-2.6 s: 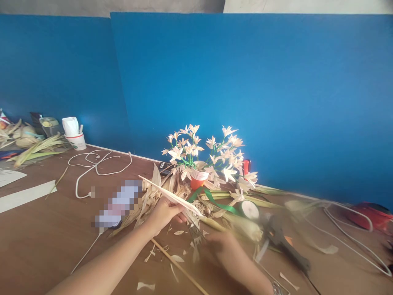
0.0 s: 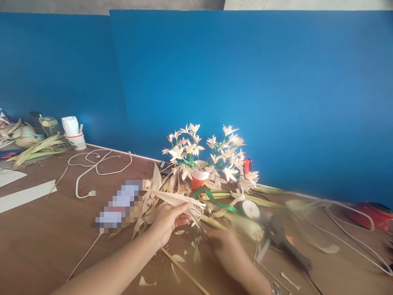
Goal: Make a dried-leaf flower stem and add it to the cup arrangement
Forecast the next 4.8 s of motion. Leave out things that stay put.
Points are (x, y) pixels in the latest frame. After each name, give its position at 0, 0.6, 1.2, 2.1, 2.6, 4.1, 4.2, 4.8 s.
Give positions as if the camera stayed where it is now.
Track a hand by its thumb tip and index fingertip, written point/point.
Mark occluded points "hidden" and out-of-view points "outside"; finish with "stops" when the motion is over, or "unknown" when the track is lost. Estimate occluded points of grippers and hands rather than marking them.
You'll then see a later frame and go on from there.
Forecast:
dried corn husk leaf: (177, 200) (172, 193) (181, 194) (185, 197) (184, 194) (173, 192) (173, 192) (178, 198)
left hand: (189, 204)/(189, 204) (186, 200)/(184, 203) (189, 205)/(181, 213) (193, 211)/(183, 218) (190, 207)/(182, 215) (189, 208)/(189, 206) (188, 207)/(188, 205) (193, 212)/(192, 206)
right hand: (205, 247)/(202, 253) (204, 251)/(202, 258) (200, 246)/(203, 265) (205, 255)/(206, 267) (201, 248)/(204, 265) (199, 244)/(205, 259) (199, 247)/(203, 259) (198, 243)/(201, 258)

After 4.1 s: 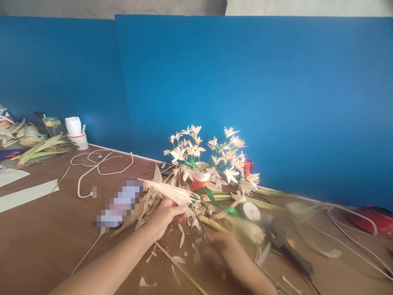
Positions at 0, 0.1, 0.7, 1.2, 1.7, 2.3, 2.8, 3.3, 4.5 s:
dried corn husk leaf: (174, 193) (174, 193) (178, 199) (178, 201) (175, 204) (175, 202) (176, 192) (178, 194) (177, 190)
right hand: (200, 245)/(206, 261) (200, 248)/(204, 261) (198, 245)/(201, 260) (198, 241)/(201, 252) (199, 236)/(200, 246) (197, 236)/(200, 246) (194, 246)/(200, 259) (195, 243)/(199, 258) (197, 244)/(198, 249)

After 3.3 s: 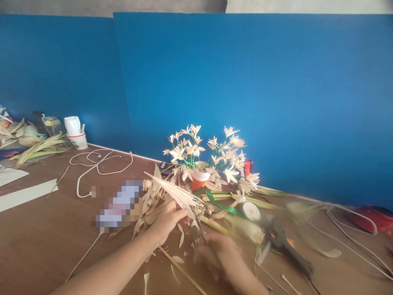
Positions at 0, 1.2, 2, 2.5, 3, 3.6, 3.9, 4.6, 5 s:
left hand: (191, 212)/(189, 210) (188, 202)/(187, 205) (188, 199)/(187, 203) (187, 200)/(186, 205) (187, 202)/(185, 207) (187, 204)/(186, 209) (188, 205)/(185, 211) (189, 207)/(186, 213) (189, 209)/(187, 211)
right hand: (194, 243)/(199, 258) (197, 243)/(198, 249) (197, 243)/(198, 252) (198, 244)/(197, 253) (196, 249)/(201, 262) (202, 252)/(203, 268) (200, 251)/(202, 269) (207, 255)/(207, 267) (206, 256)/(209, 267)

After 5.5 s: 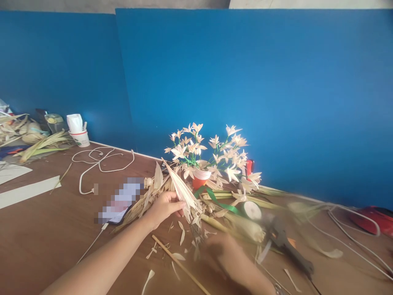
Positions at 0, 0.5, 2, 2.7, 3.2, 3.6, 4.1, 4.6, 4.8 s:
right hand: (205, 257)/(211, 265) (209, 258)/(212, 265) (206, 256)/(208, 266) (203, 254)/(202, 261) (202, 249)/(203, 258) (201, 248)/(202, 256) (201, 247)/(202, 255) (199, 243)/(203, 265) (198, 244)/(204, 265)

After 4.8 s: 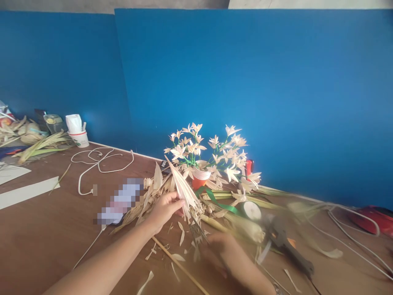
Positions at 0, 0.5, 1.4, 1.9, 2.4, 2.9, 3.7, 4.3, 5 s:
dried corn husk leaf: (184, 189) (188, 194) (186, 192) (173, 182) stops
scissors: (198, 234) hidden (201, 232) (216, 229) (212, 236) (210, 222) stops
thin wooden stick: (181, 265) (181, 265) (181, 265) (181, 265) (181, 265) (180, 265) (201, 234) (198, 219) (205, 209)
small dried husk petal: hidden hidden hidden hidden hidden hidden (185, 204) (190, 214) (195, 212)
left hand: (188, 201)/(187, 204) (190, 208)/(190, 211) (187, 202)/(186, 206) (166, 191)/(165, 178) (191, 218)/(194, 221) (192, 223)/(194, 223) (187, 203)/(187, 207) (195, 216)/(193, 210) (194, 211)/(196, 210)
right hand: (197, 245)/(204, 266) (199, 243)/(207, 269) (202, 247)/(206, 251) (222, 244)/(216, 242) (220, 277)/(212, 256) (195, 275)/(190, 265) (220, 249)/(214, 249) (204, 230)/(203, 204) (198, 216)/(195, 228)

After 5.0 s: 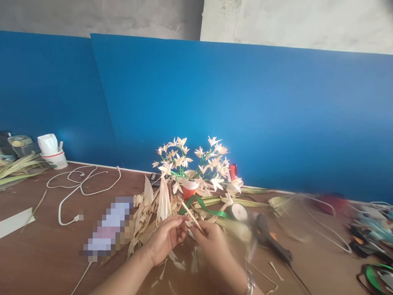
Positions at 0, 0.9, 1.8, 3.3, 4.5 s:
thin wooden stick: (195, 221) (197, 219) (192, 219) (187, 223) (186, 224)
left hand: (186, 223)/(188, 221) (191, 230)/(188, 231) (189, 231)/(188, 229) (186, 226)/(184, 236) (187, 222)/(184, 234)
right hand: (190, 227)/(188, 239) (192, 233)/(191, 239) (197, 224)/(192, 217) (201, 239)/(184, 219) (201, 239)/(184, 219)

